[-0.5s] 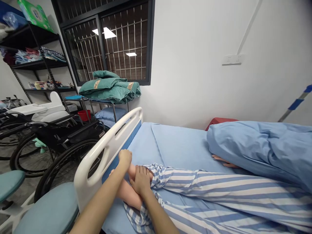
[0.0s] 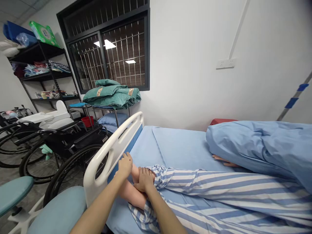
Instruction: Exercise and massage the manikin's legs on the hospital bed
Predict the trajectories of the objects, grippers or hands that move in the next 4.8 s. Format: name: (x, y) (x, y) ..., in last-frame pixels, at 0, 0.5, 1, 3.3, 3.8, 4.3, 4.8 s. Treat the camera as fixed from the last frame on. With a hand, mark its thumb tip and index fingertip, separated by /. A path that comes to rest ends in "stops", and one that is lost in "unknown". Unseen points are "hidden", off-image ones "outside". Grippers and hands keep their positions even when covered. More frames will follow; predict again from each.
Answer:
left hand: (128, 159)/(128, 154) (129, 158)/(129, 160) (130, 161)/(129, 162) unknown

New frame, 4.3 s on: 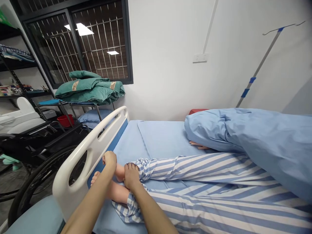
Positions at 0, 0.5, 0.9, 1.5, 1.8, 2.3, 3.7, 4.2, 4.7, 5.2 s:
manikin's left foot: (112, 191) (112, 191) (112, 191) (112, 191) (112, 191) (112, 191) (102, 192) (104, 191) (106, 189) (104, 192)
right hand: (124, 178)/(125, 168) (123, 178)/(126, 167) (124, 179)/(125, 168) (123, 179)/(125, 167) (124, 179)/(125, 167) (124, 179)/(125, 168) (109, 207)/(111, 185) (112, 204)/(114, 185) stops

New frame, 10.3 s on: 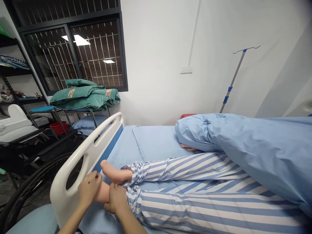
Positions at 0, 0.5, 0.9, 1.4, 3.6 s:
left hand: (99, 174)/(97, 179) (95, 179)/(96, 180) (96, 177)/(97, 181) (102, 174)/(100, 176) unknown
right hand: (107, 206)/(112, 189) (106, 207)/(111, 190) (107, 207)/(111, 190) (108, 207)/(111, 190) (114, 186)/(116, 172)

